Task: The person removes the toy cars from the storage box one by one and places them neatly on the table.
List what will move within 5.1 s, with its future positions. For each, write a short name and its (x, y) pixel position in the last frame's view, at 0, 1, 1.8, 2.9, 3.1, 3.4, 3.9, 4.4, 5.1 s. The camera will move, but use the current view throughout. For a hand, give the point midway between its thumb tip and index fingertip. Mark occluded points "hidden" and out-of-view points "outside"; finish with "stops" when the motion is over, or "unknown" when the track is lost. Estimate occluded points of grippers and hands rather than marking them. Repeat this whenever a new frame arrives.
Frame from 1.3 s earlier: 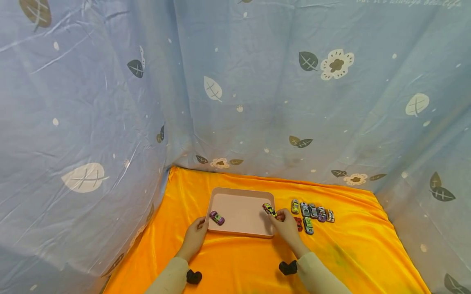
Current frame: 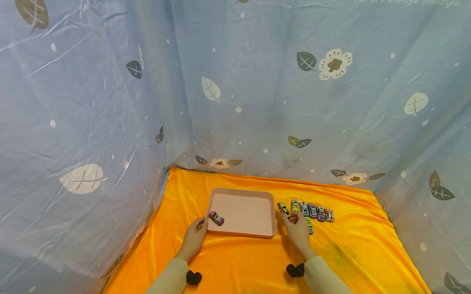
yellow and black toy car: (284, 210) (297, 209) (284, 219) stops
right hand: (288, 216) (300, 220) (287, 227) (265, 209) (252, 210) (240, 213) (227, 217) (221, 221) (224, 223)

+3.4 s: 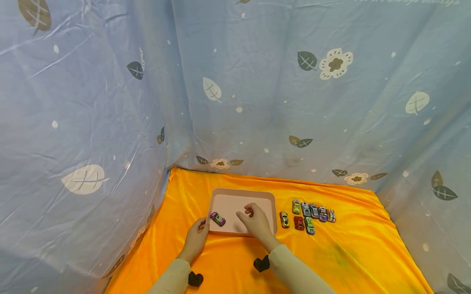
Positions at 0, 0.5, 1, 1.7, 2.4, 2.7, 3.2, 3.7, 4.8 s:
purple and green toy car: (218, 219) (218, 219) (218, 219) (221, 218) (248, 210) (260, 210) (265, 206) (290, 206) (325, 230)
right hand: (242, 212) (228, 217) (223, 221) (225, 223) (250, 216) (261, 216) (267, 211) (292, 210) (329, 238)

